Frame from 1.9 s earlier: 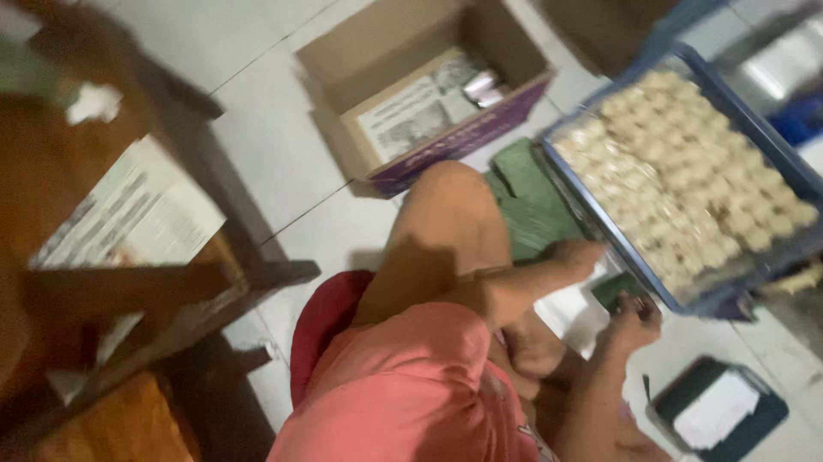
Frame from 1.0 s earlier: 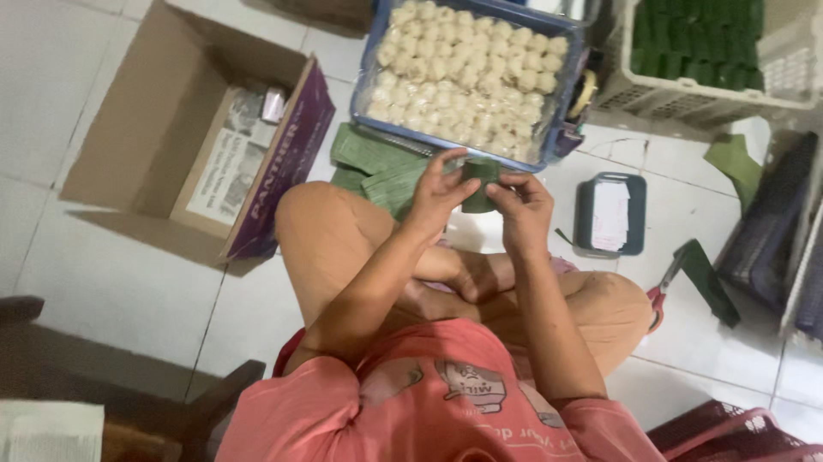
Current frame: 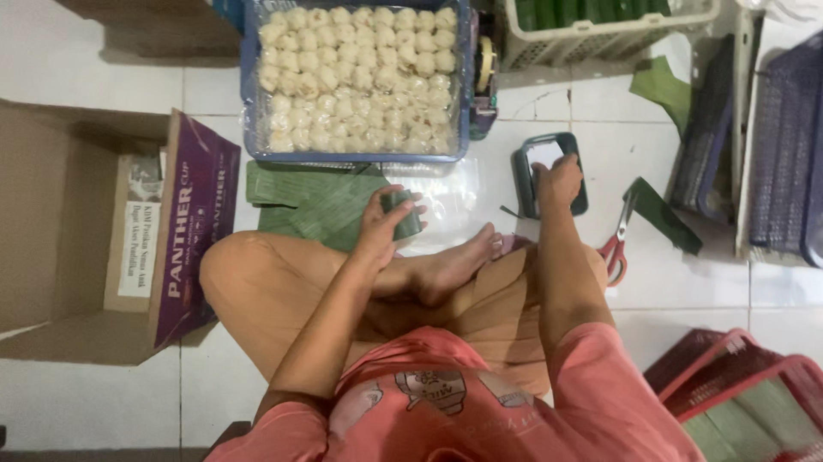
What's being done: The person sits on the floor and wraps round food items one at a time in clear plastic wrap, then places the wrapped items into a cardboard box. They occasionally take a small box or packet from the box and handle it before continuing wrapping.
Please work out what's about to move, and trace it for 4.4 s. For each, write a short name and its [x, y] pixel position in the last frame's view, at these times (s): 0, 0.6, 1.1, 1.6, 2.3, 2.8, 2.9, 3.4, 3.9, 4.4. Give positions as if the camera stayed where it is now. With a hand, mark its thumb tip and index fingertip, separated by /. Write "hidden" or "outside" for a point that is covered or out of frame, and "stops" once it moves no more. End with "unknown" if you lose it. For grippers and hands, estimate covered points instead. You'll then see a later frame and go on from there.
green leaf-wrapped packet: [401, 214] [377, 221] [361, 234] [360, 236] [369, 222] [387, 221] [393, 214] [388, 198] [365, 204] [388, 222]
white label with red print: hidden [542, 168] [522, 164] [388, 225] [380, 217] hidden hidden hidden hidden hidden
left hand: [408, 207]/[400, 188] [386, 213]/[373, 189] [368, 226]/[353, 199] [371, 238]/[351, 196] [376, 224]/[364, 193] [379, 207]/[379, 205] [382, 199]/[384, 200] [373, 189]/[374, 186] [348, 199]/[349, 194] [373, 218]/[371, 213]
right hand: [534, 156]/[557, 155] [544, 166]/[549, 154] [532, 167]/[522, 167] [401, 235]/[403, 220] [380, 251]/[387, 215] [481, 135]/[489, 122] [487, 102]/[489, 101] [483, 116]/[487, 109] outside [789, 238]/[790, 230]

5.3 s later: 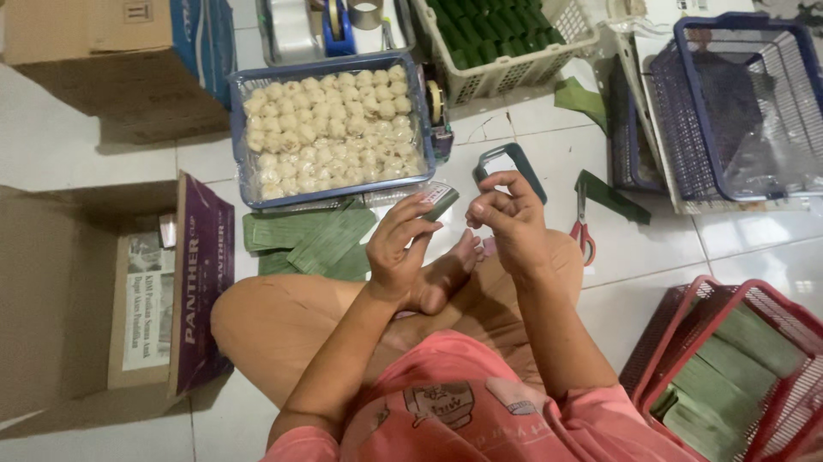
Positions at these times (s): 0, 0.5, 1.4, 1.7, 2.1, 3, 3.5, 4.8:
green leaf-wrapped packet: [435, 203] [393, 234] [385, 235] [260, 221] [86, 258] [139, 222] [154, 221] [154, 221]
white label with red print: [431, 195] [409, 224] [390, 228] [257, 217] [78, 257] [128, 232] [153, 220] [153, 220]
small translucent plastic sheet: hidden hidden hidden hidden hidden hidden [409, 226] [349, 189]
left hand: [431, 228]/[434, 224] [431, 240]/[425, 231] [389, 244]/[382, 220] [254, 242]/[228, 237] [77, 272]/[59, 278] [128, 195]/[111, 204] [428, 244]/[426, 236] [326, 176]/[330, 168]
right hand: [477, 207]/[488, 187] [446, 235]/[449, 214] [412, 249]/[412, 209] [412, 214]/[406, 191] [386, 206]/[386, 191] [421, 229]/[419, 220] [436, 203]/[439, 204] [422, 204]/[421, 208]

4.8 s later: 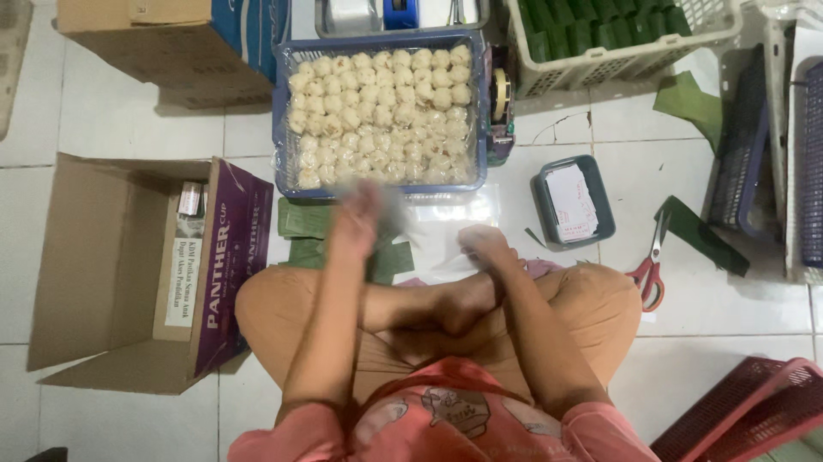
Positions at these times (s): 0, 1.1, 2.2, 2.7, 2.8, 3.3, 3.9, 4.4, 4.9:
white rice ball: hidden [424, 138] [385, 244] [402, 232] [406, 229] [439, 234] [448, 232] [352, 263] hidden
small translucent plastic sheet: [375, 205] [425, 124] [394, 227] [412, 212] [412, 214] [431, 228] [439, 228] [344, 263] hidden
green banana leaf wrapper: [356, 238] [356, 238] [356, 238] [356, 238] [356, 238] [356, 238] [345, 225] [338, 265] [396, 242]
left hand: [350, 190]/[357, 180] [433, 134]/[429, 122] [396, 250]/[377, 213] [414, 242]/[414, 221] [421, 234]/[420, 218] [421, 236]/[408, 225] [305, 224]/[301, 229] [318, 237]/[361, 230] [392, 244]/[381, 230]
right hand: [457, 232]/[456, 234] [463, 222]/[462, 221] [400, 249]/[406, 232] [408, 253]/[418, 225] [418, 249]/[425, 226] [450, 229]/[443, 218] [451, 234]/[450, 221] [363, 266]/[366, 246] [394, 270]/[391, 253]

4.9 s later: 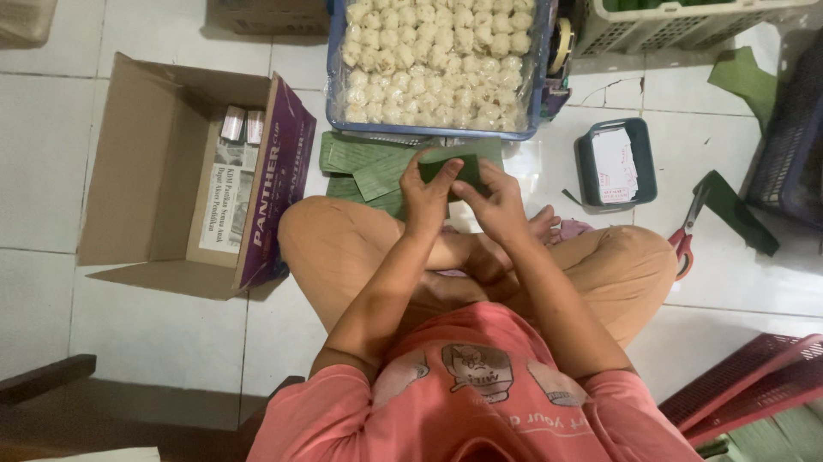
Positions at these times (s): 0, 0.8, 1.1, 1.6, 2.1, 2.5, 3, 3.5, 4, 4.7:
green banana leaf wrapper: [450, 173] [456, 188] [490, 165] [503, 150] [497, 157] [453, 164] [468, 164] [460, 183] [457, 175] [429, 186]
clear plastic wrapping sheet: hidden [501, 149] [501, 149] [479, 147] [452, 152] [427, 172] [469, 164] [463, 181] [459, 173] [428, 186]
white label with red print: hidden hidden hidden hidden hidden hidden hidden hidden [618, 145] [452, 178]
left hand: [459, 164]/[446, 151] [456, 181]/[438, 166] [471, 132]/[465, 141] [465, 135]/[465, 136] [424, 139]/[426, 136] [405, 160]/[408, 157] [471, 161]/[462, 138] [474, 175]/[462, 161] [469, 166]/[455, 148] [442, 182]/[423, 148]
right hand: [461, 186]/[459, 171] [461, 184]/[471, 173] [490, 154]/[499, 135] [502, 136]/[506, 120] [489, 142]/[510, 127] [459, 159]/[471, 148] [489, 161]/[487, 158] [615, 135]/[627, 140] [622, 142]/[625, 142] [463, 176]/[466, 165]

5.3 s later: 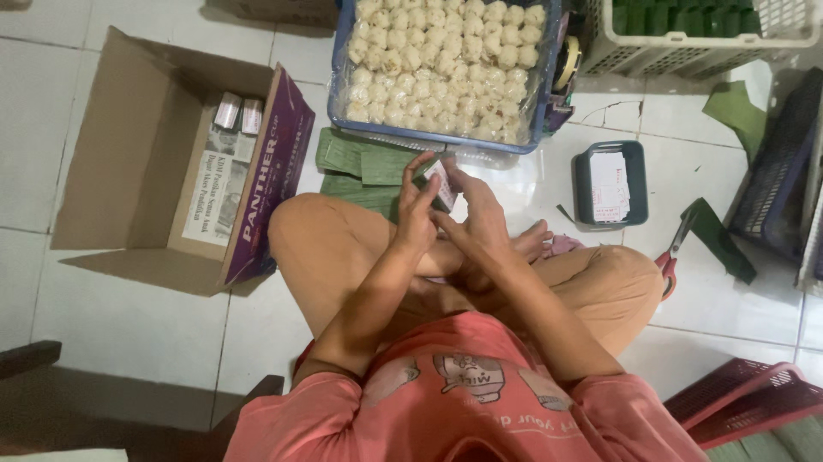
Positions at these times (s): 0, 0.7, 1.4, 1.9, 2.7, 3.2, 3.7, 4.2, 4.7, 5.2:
green banana leaf wrapper: [436, 184] [475, 176] [497, 151] [482, 162] [485, 189] [478, 171] [478, 162] [442, 178] [470, 210] [458, 217]
clear plastic wrapping sheet: [436, 184] [475, 176] [497, 151] [482, 162] [485, 189] [478, 171] [478, 162] [442, 178] [470, 210] [458, 217]
white label with red print: [440, 182] [470, 164] [500, 145] [485, 156] [479, 188] [468, 171] [473, 164] [442, 184] [470, 219] [458, 221]
red-handled scissors: [671, 254] [671, 254] [671, 254] [671, 254] [671, 254] [671, 254] [676, 262] [677, 279] [519, 258] [518, 260]
left hand: [439, 184]/[429, 159] [462, 164]/[463, 161] [489, 167]/[489, 159] [478, 183]/[482, 179] [474, 211]/[472, 175] [468, 190]/[466, 162] [474, 188]/[464, 147] [448, 205]/[428, 165] [471, 237]/[456, 203] [457, 244]/[446, 200]
right hand: [438, 214]/[450, 170] [576, 93]/[576, 91] [570, 104]/[573, 106] [511, 166]/[506, 167] [489, 217]/[524, 153] [671, 268]/[688, 278] [662, 271]/[668, 285] [666, 291]/[659, 291] [509, 314]/[528, 272] [512, 310]/[540, 282]

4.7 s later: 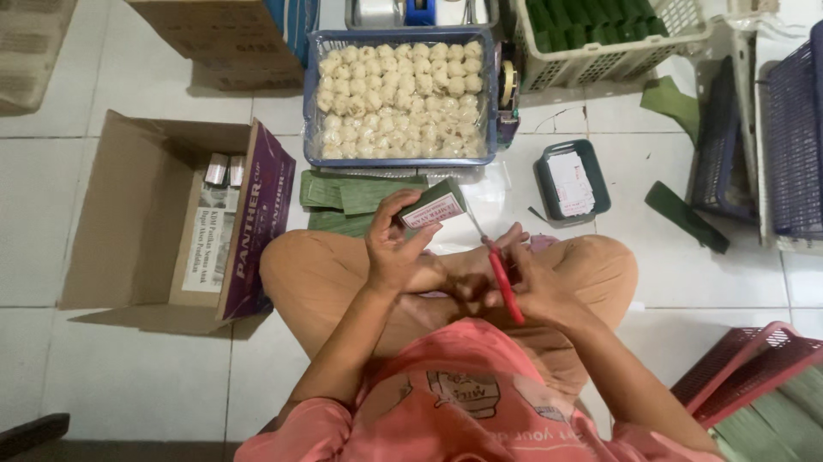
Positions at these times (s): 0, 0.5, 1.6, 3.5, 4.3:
green banana leaf wrapper: [431, 204] [423, 213] [428, 219] [157, 150] [186, 151]
clear plastic wrapping sheet: [431, 204] [423, 213] [428, 219] [157, 150] [186, 151]
white label with red print: [432, 212] [424, 217] [433, 227] [153, 152] [185, 149]
red-handled scissors: [492, 250] [490, 250] [486, 260] [568, 210] hidden
left hand: [437, 229]/[416, 198] [426, 238]/[410, 200] [437, 237]/[417, 215] [138, 142]/[153, 137] [190, 150]/[166, 150]
right hand: [489, 299]/[502, 261] [490, 294]/[514, 267] [482, 303]/[504, 280] unknown

